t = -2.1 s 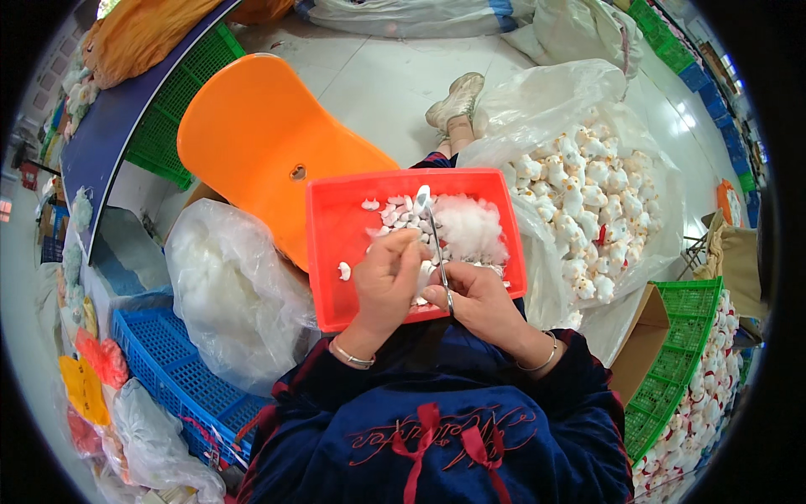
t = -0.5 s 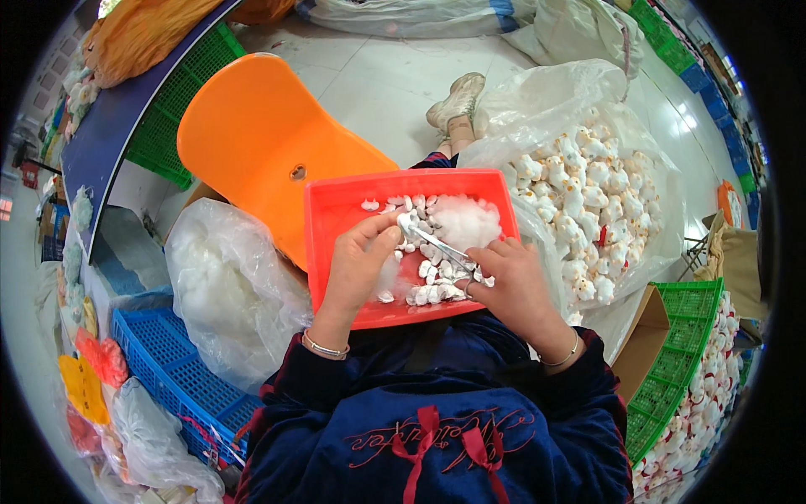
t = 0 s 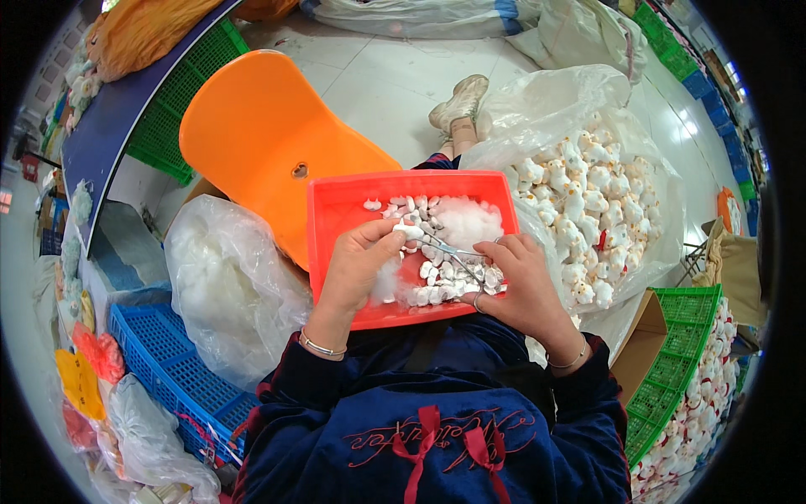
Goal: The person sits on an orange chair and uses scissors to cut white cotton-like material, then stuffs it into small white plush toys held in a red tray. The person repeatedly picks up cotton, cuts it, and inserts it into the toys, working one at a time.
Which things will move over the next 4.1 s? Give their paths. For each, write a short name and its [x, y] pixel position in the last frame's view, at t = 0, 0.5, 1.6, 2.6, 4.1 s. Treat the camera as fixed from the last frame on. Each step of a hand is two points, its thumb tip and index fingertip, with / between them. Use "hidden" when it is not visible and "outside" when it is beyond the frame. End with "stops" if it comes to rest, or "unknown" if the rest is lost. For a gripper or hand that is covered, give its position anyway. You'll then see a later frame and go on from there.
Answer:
metal scissor-style forceps: [455, 255] [454, 253] [458, 265] [424, 283] [446, 269]
small white plush piece: [409, 231] [410, 229] [418, 246] hidden hidden
tuft of white cotton stuffing: [385, 281] [389, 281] [399, 292] [335, 287] [384, 292]
left hand: [400, 236]/[412, 225] [402, 238]/[411, 223] [411, 249]/[414, 246] [348, 243]/[349, 237] [397, 252]/[403, 248]
right hand: [473, 294]/[479, 250] [474, 288]/[475, 254] [488, 296]/[482, 266] [449, 286]/[445, 281] [468, 302]/[467, 264]

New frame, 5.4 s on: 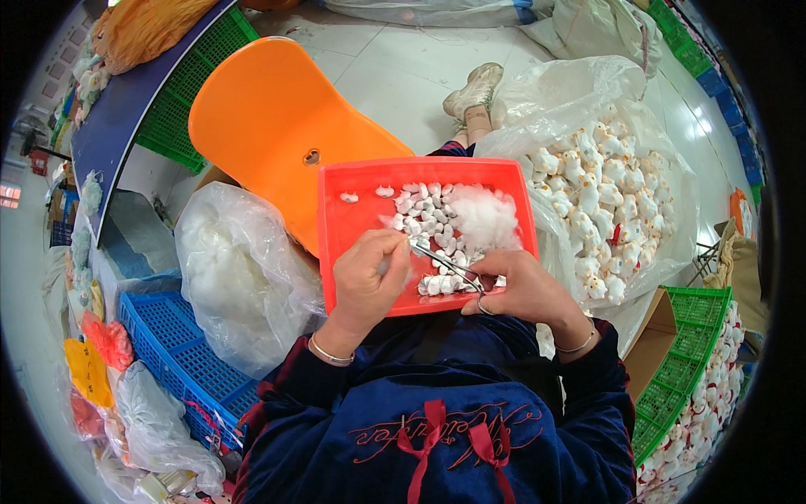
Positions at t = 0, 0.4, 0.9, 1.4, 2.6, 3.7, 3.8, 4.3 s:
metal scissor-style forceps: [451, 267] [466, 284] [468, 280] [470, 268] [462, 266] [456, 278] [455, 278] [468, 292]
small white plush piece: [411, 242] [429, 266] [409, 251] [411, 247] [418, 234] [424, 246] [424, 246] [431, 270]
tuft of white cotton stuffing: hidden [402, 310] [386, 301] [378, 286] [401, 286] [415, 285] [414, 285] [400, 312]
left hand: [399, 243]/[400, 239] [431, 269]/[435, 266] [413, 256]/[415, 252] [402, 236]/[400, 256] [413, 236]/[418, 238] [415, 246]/[416, 240] [415, 247]/[416, 241] [435, 276]/[439, 274]
right hand: [468, 314]/[473, 282] [479, 320]/[480, 294] [490, 322]/[502, 297] [508, 305]/[511, 281] [483, 308]/[489, 283] [461, 325]/[468, 293] [460, 324]/[467, 293] [480, 333]/[483, 311]

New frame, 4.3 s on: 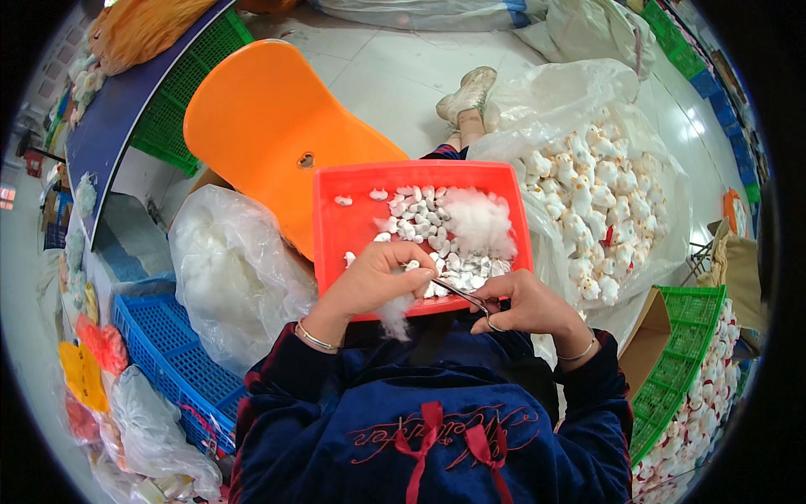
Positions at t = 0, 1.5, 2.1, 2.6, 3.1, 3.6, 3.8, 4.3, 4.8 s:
metal scissor-style forceps: [462, 294] [465, 285] [462, 280] [464, 300] [482, 287] [476, 272] [467, 270] [463, 266] [460, 269]
small white plush piece: [426, 272] [417, 262] [420, 245] [417, 274] [432, 259] [433, 243] [424, 226] [434, 232] [425, 240]
tuft of white cotton stuffing: [395, 314] [393, 299] [404, 268] [391, 304] [393, 297] [403, 295] [407, 282] [411, 288] [402, 284]
left hand: [430, 277]/[434, 276] [419, 267]/[419, 263] [428, 255]/[425, 239] [410, 279]/[414, 272] [419, 264]/[430, 255] [425, 258]/[426, 258] [423, 240]/[421, 239] [428, 241]/[431, 237] [418, 241]/[422, 239]
right hand: [475, 334]/[477, 312] [487, 325]/[502, 310] [467, 328]/[476, 317] [486, 340]/[500, 328] [499, 328]/[507, 316] [489, 316]/[500, 300] [477, 321]/[488, 297] [465, 310]/[476, 294] [475, 305]/[480, 280]

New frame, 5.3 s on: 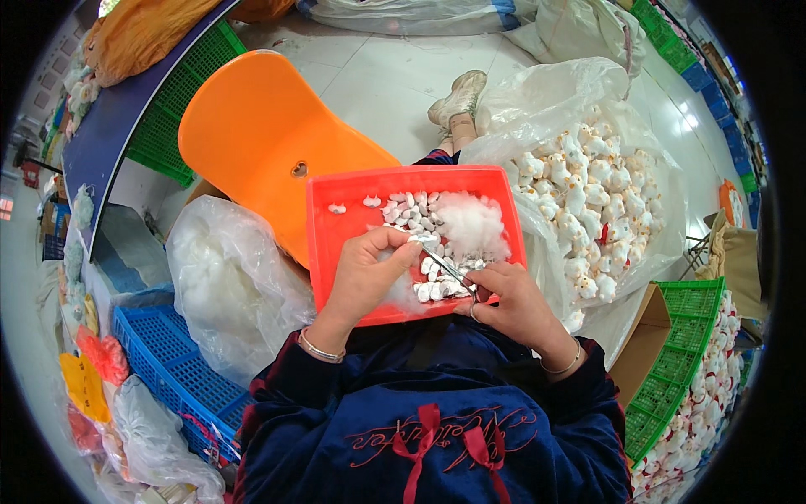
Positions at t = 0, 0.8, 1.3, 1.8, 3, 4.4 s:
metal scissor-style forceps: [452, 272] [437, 281] [481, 273] [466, 280] [476, 281] [478, 268]
small white plush piece: [422, 239] [417, 221] [388, 225] [397, 206] [413, 215] [428, 239]
tuft of white cotton stuffing: [403, 290] [404, 274] [436, 250] [413, 252] [433, 247] [431, 280]
left hand: [414, 248]/[417, 248] [394, 226]/[409, 221] [382, 231]/[390, 226] [391, 211]/[403, 210] [412, 218]/[417, 226] [426, 246]/[426, 244]
right hand: [461, 310]/[467, 283] [449, 312]/[451, 275] [493, 305]/[495, 279] [478, 326]/[480, 277] [486, 314]/[485, 285] [499, 296]/[494, 273]

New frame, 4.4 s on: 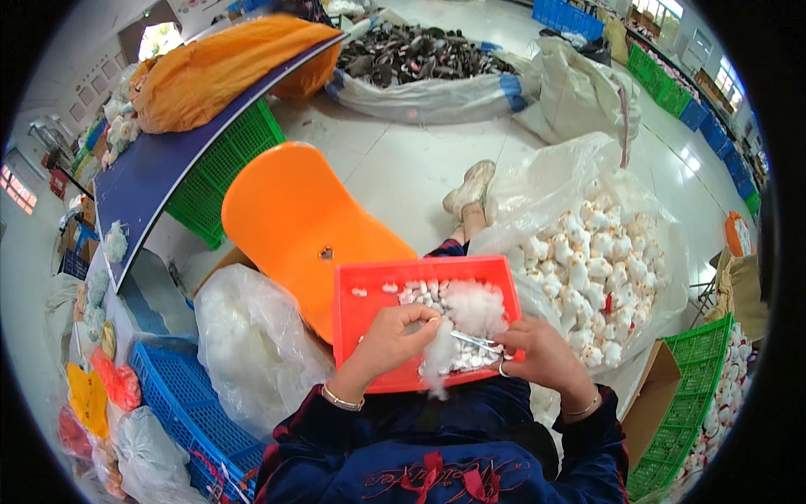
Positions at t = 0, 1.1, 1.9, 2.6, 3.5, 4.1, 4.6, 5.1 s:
metal scissor-style forceps: [480, 343] [485, 335] [491, 327] [484, 343] [491, 322] [481, 340] [477, 346] [469, 339]
small white plush piece: [437, 319] [418, 307] [419, 308] [438, 325] [432, 328] [438, 323] [437, 337] [422, 326]
tuft of white cotton stuffing: [438, 353] [436, 336] [441, 326] [453, 335] [456, 324] [449, 333] [447, 349] [437, 331]
right hand: [498, 366]/[494, 346] [503, 371]/[506, 328] [510, 365]/[506, 326] [500, 369]/[494, 339] [512, 360]/[507, 320] [500, 366]/[495, 343] [499, 368]/[494, 347] [502, 362]/[498, 334]

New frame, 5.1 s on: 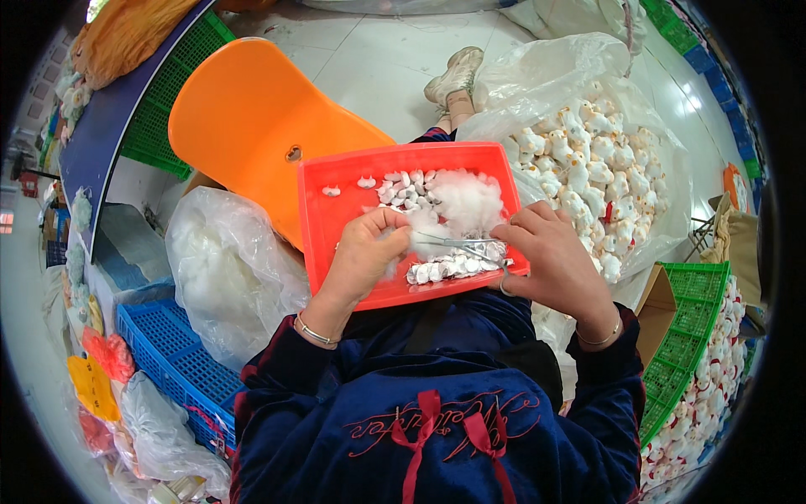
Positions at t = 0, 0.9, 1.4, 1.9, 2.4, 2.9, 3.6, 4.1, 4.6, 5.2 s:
metal scissor-style forceps: [463, 244] [468, 240] [492, 228] [456, 243] [463, 229] [464, 237] [464, 228] [453, 224] [459, 234] [462, 226]
small white plush piece: [405, 229] [413, 229] [390, 233] [396, 227] [404, 216] [408, 219] [409, 210] stops
tuft of white cotton stuffing: [424, 234] [419, 220] [376, 208] [389, 203] [423, 204] [430, 214] [429, 208] [419, 201] [424, 212] [423, 209]
left hand: [409, 231]/[411, 228] [414, 235]/[419, 227] [380, 229]/[385, 221] [392, 226]/[392, 224] [402, 215]/[405, 207] [420, 221]/[420, 217] [410, 213]/[411, 203] [400, 206]/[398, 206] [409, 215]/[411, 212] [406, 218]/[409, 207]
right hand: [504, 274]/[499, 239] [494, 273]/[491, 245] [516, 270]/[515, 241] [492, 285]/[487, 241] [491, 258]/[489, 234] [490, 267]/[486, 242] [496, 261]/[497, 239] [494, 252]/[493, 217] [485, 264]/[484, 240] [494, 260]/[490, 232]

